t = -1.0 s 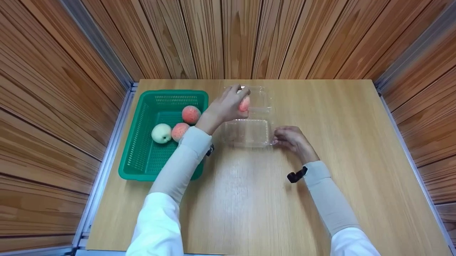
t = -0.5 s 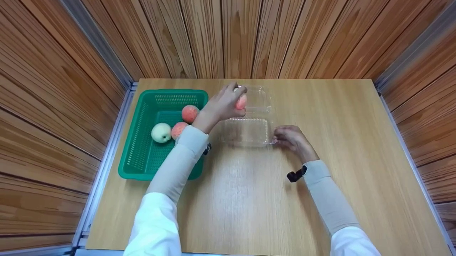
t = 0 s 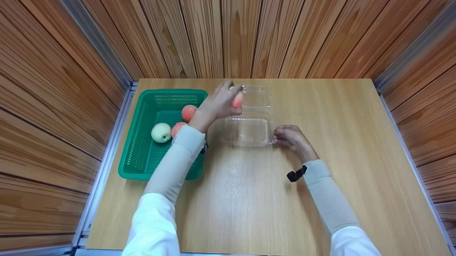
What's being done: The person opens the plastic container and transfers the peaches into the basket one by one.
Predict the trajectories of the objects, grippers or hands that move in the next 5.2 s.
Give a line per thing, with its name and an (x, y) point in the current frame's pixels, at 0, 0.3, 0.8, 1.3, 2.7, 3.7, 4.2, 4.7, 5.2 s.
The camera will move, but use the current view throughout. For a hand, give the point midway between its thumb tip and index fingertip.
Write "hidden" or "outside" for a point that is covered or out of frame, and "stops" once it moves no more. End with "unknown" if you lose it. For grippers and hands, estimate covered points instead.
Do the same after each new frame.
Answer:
pink peach: (235, 100) (234, 99) (231, 98) (227, 97) (214, 92) (206, 90) (201, 90) (197, 90) (194, 92)
left hand: (246, 99) (244, 99) (242, 98) (238, 97) (224, 92) (216, 89) (210, 89) (206, 89) (202, 89)

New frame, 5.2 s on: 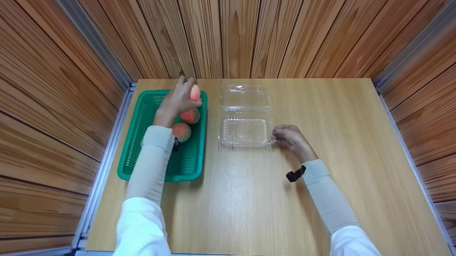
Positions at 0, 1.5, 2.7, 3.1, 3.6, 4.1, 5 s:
pink peach: (192, 92) (181, 99) (174, 106) (173, 109) (172, 112) (172, 113) hidden
left hand: (201, 90) (191, 98) (183, 106) (183, 107) (181, 109) (180, 110) unknown

